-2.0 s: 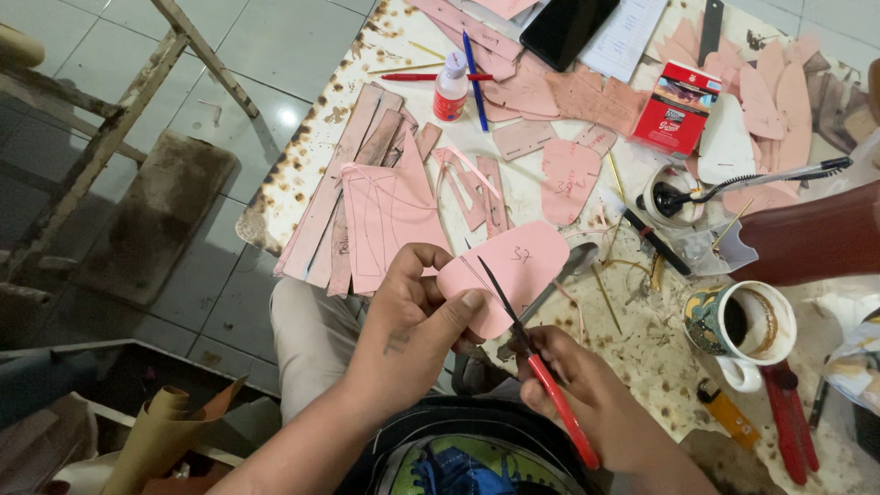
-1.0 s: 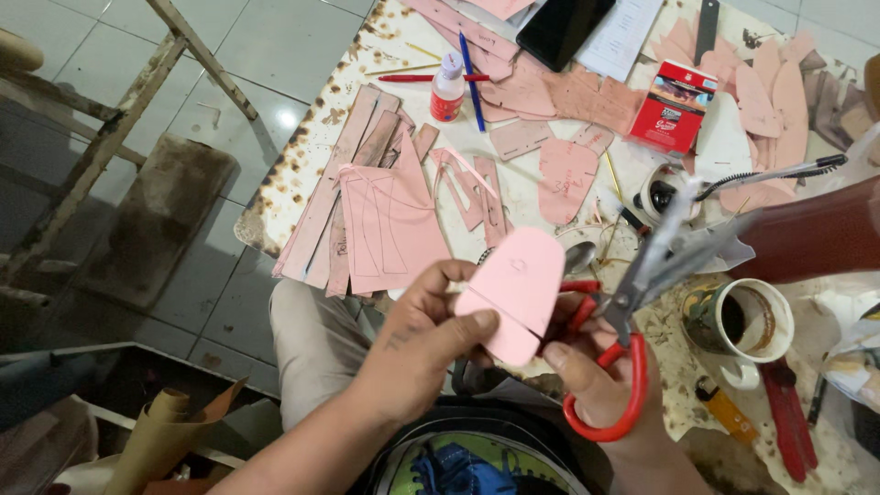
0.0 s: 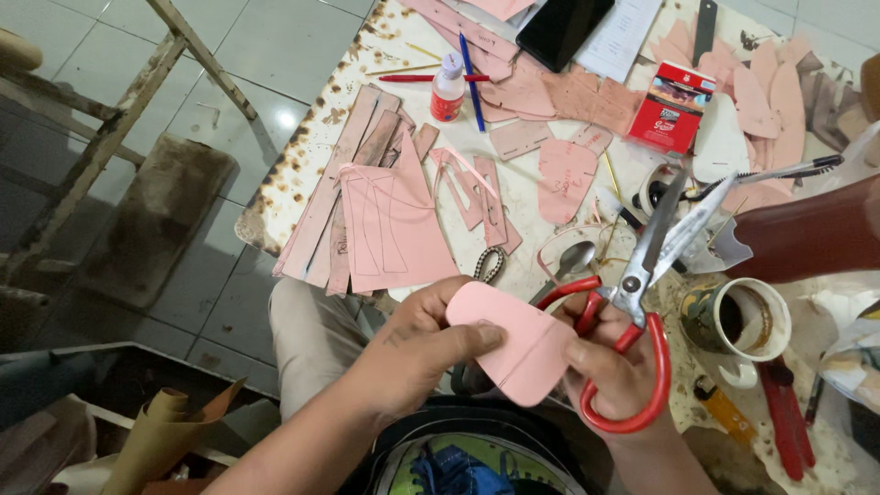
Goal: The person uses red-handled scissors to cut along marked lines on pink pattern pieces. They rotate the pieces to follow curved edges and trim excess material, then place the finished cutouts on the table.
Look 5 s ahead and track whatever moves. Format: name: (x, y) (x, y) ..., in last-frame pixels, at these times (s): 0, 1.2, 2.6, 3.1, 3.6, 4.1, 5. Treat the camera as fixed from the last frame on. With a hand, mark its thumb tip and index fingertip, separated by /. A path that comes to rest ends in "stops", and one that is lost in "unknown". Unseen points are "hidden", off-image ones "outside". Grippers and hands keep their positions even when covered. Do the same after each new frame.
red-handled scissors: (628, 296) (521, 336) stops
rounded pink pattern piece with a slit: (512, 341) (473, 263) stops
left hand: (494, 332)/(503, 320) (455, 277)/(449, 255) (454, 283)/(447, 253) stops
right hand: (579, 346)/(566, 309) (519, 372)/(520, 378) (519, 364)/(516, 361) (521, 368)/(518, 368) (525, 371)/(524, 380) (525, 370)/(524, 379) (518, 368)/(519, 377)

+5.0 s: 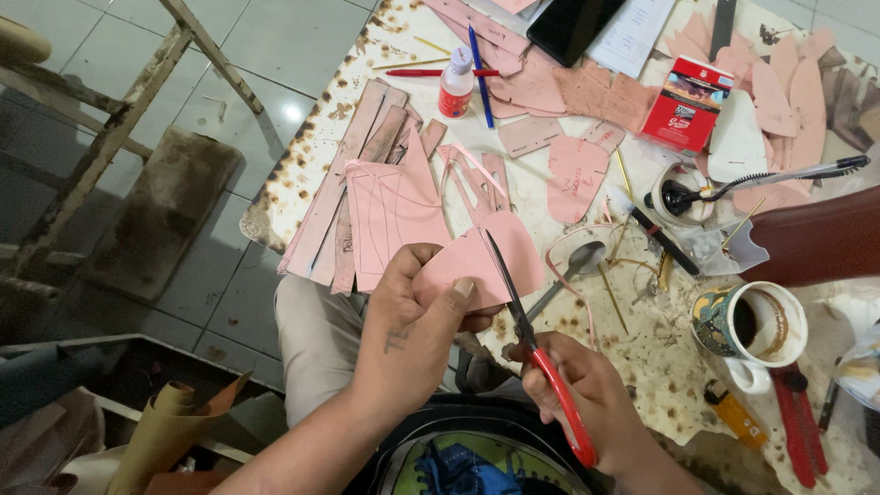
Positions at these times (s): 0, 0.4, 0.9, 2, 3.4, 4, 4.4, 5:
red-handled scissors: (529, 338) (531, 339) (532, 341) (550, 354) (625, 322) (620, 334) (628, 313) (621, 293)
rounded pink pattern piece with a slit: (480, 264) (480, 264) (494, 281) (500, 316) (525, 385) (491, 329) (511, 331) (479, 259)
left hand: (464, 284)/(458, 256) (464, 285)/(458, 256) (464, 284)/(458, 269) (491, 321)/(506, 314) (508, 338)/(517, 328) (463, 297)/(459, 282) (478, 310)/(492, 288) (432, 266)/(443, 260)
right hand: (524, 369)/(525, 378) (528, 370)/(521, 371) (549, 367)/(513, 373) (571, 376)/(524, 375) (556, 367)/(554, 326) (565, 380)/(553, 350) (561, 367)/(545, 327) (579, 321)/(583, 308)

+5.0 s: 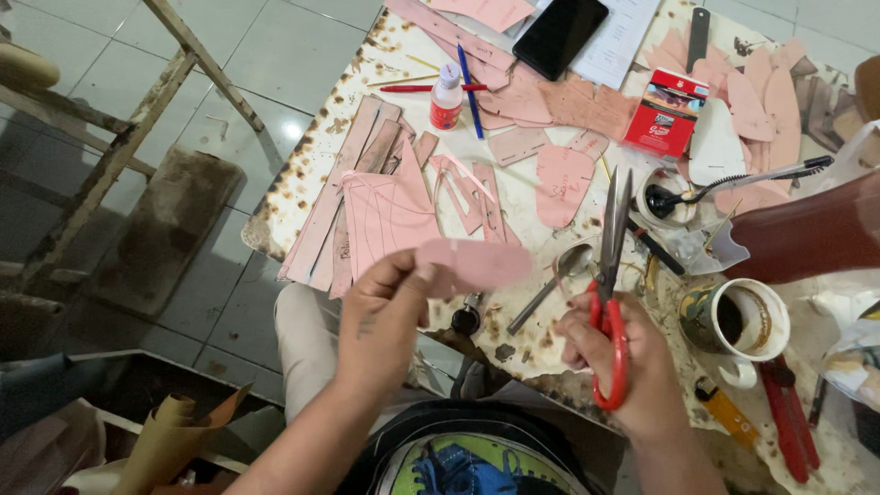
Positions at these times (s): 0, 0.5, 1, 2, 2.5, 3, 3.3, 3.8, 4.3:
red-handled scissors: (606, 292) (605, 271) (595, 265) stops
rounded pink pattern piece with a slit: (473, 264) (447, 249) (480, 291) (431, 253) (430, 229) (428, 219) (442, 250) (447, 255) (443, 248)
blue pen: (470, 91) (470, 91) (470, 91) (487, 100) (606, 225) (561, 289) (620, 255) (519, 308) (475, 290)
key fob with braided loop: (470, 304) (470, 304) (470, 304) (470, 304) (470, 304) (484, 274) (523, 299) (538, 250) (538, 250)
left hand: (427, 272)/(438, 266) (409, 285)/(411, 278) (440, 282)/(449, 272) (404, 238)/(406, 216) (392, 234)/(389, 199) (383, 231)/(384, 206) (415, 242)/(410, 223) (423, 275)/(425, 252) (411, 266)/(406, 253)
right hand: (571, 322)/(576, 310) (596, 305)/(644, 289) (594, 298)/(604, 278) (496, 137)/(509, 116) (597, 249)/(603, 224) (490, 329)/(457, 306) (542, 304)/(514, 281) (506, 323)/(511, 265) (470, 299)/(476, 255)

